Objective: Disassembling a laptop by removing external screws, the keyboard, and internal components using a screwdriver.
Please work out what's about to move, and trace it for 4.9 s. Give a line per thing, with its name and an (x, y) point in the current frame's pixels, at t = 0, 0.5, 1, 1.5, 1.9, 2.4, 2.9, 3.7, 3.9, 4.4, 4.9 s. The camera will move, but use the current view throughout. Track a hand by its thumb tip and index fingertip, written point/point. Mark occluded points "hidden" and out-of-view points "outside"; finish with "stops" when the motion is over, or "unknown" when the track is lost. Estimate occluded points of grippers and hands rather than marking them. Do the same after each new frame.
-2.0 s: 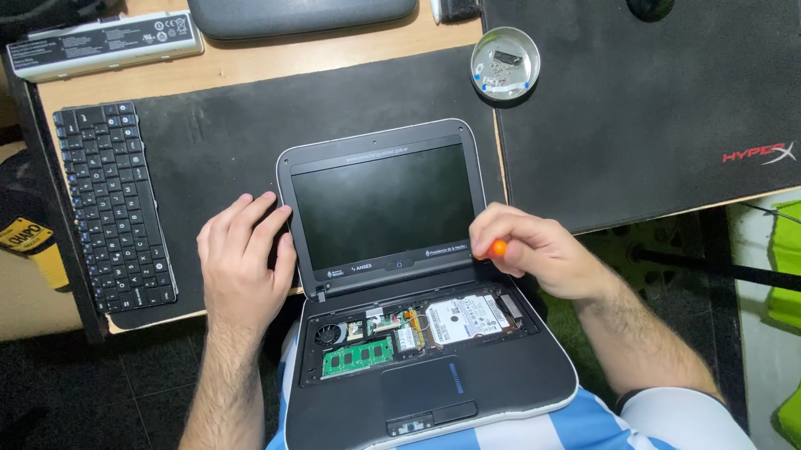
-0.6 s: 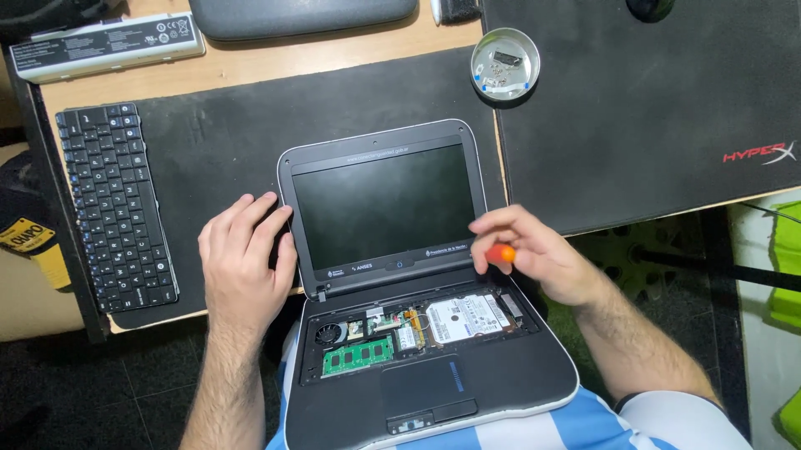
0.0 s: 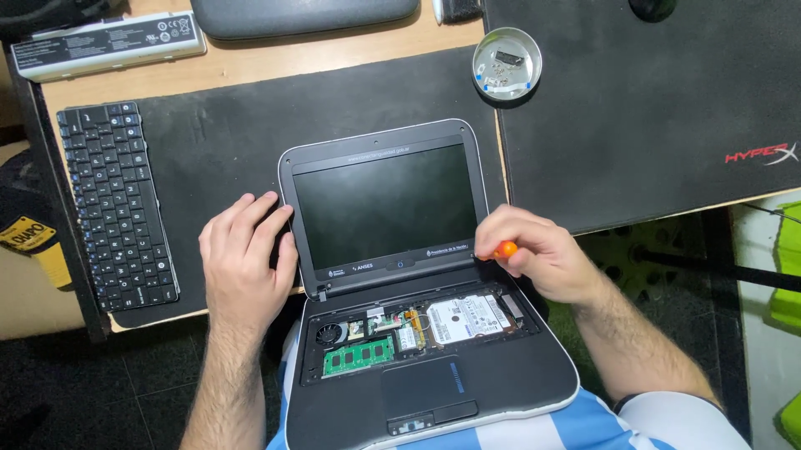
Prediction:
red and orange screwdriver: (503, 251) (501, 239) (556, 137) (555, 24) (403, 161) (316, 255) (316, 258) (317, 255) (317, 264) (312, 280) (305, 300)
right hand: (512, 257)/(484, 254) (501, 245)/(478, 226) (592, 130)/(571, 114) (534, 25)/(537, 22) (385, 188)/(388, 132) (319, 273)/(296, 240) (317, 276)/(295, 248) (318, 272)/(299, 238) (319, 281)/(301, 253) (317, 313)/(323, 305) (297, 312)/(294, 299)

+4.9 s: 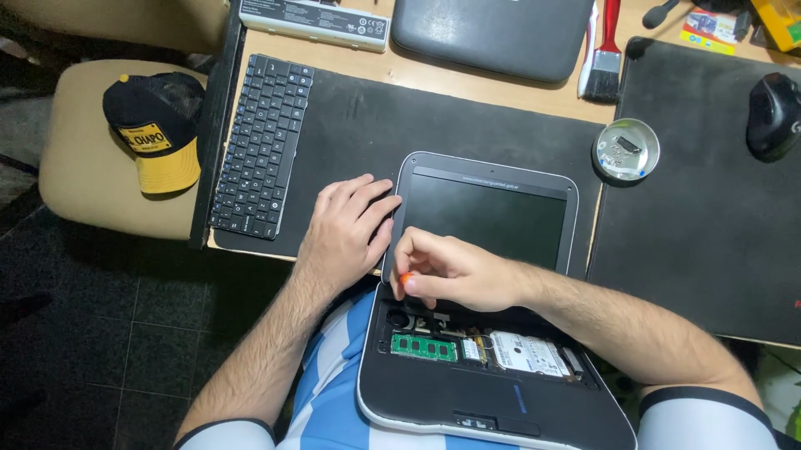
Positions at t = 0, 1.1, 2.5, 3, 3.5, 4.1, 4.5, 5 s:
red and orange screwdriver: (407, 280) (401, 282) (405, 282) (399, 273) (414, 243) (685, 147) (741, 136) (642, 171)
left hand: (392, 218)/(398, 201) (390, 218)/(398, 200) (392, 218)/(398, 201) (391, 218)/(399, 201) (393, 218)/(398, 200) (388, 215)/(399, 196) (389, 216)/(398, 197) (404, 186)/(408, 172)
right hand: (401, 287)/(394, 277) (396, 285)/(393, 289) (397, 310)/(393, 278) (394, 291)/(386, 275) (408, 256)/(386, 243) (648, 146)/(663, 142) (718, 129)/(728, 132) (607, 170)/(674, 140)

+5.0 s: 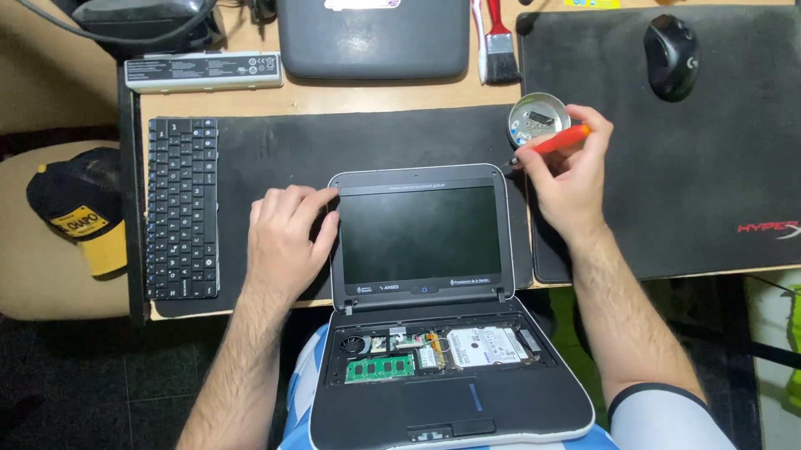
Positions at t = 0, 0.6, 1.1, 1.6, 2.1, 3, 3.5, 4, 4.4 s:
red and orange screwdriver: (552, 144) (543, 142) (523, 153) (524, 145) (526, 141) (339, 132) (336, 137) (323, 138) (362, 119)
right hand: (521, 150)/(571, 108) (515, 149)/(559, 106) (502, 161)/(534, 123) (501, 158)/(536, 112) (501, 164)/(539, 96) (336, 166)/(321, 99) (332, 168)/(317, 108) (327, 174)/(300, 113) (356, 155)/(346, 87)

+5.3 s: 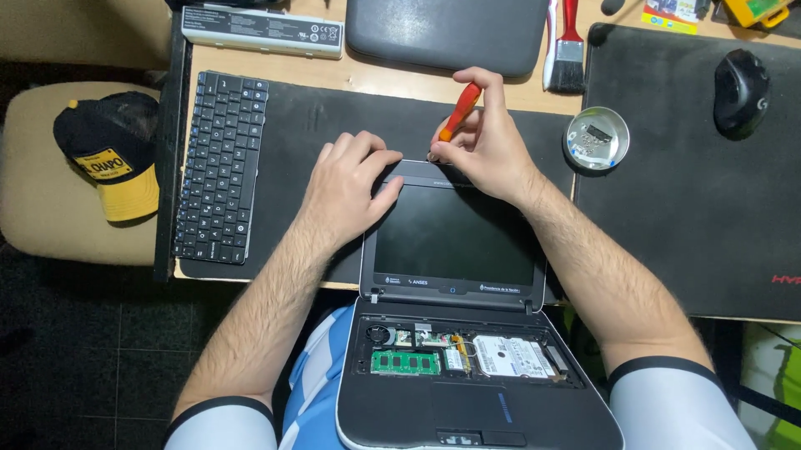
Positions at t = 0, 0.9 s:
red and orange screwdriver: (457, 116) (485, 103)
right hand: (434, 149)/(453, 84) (462, 137)/(483, 67)

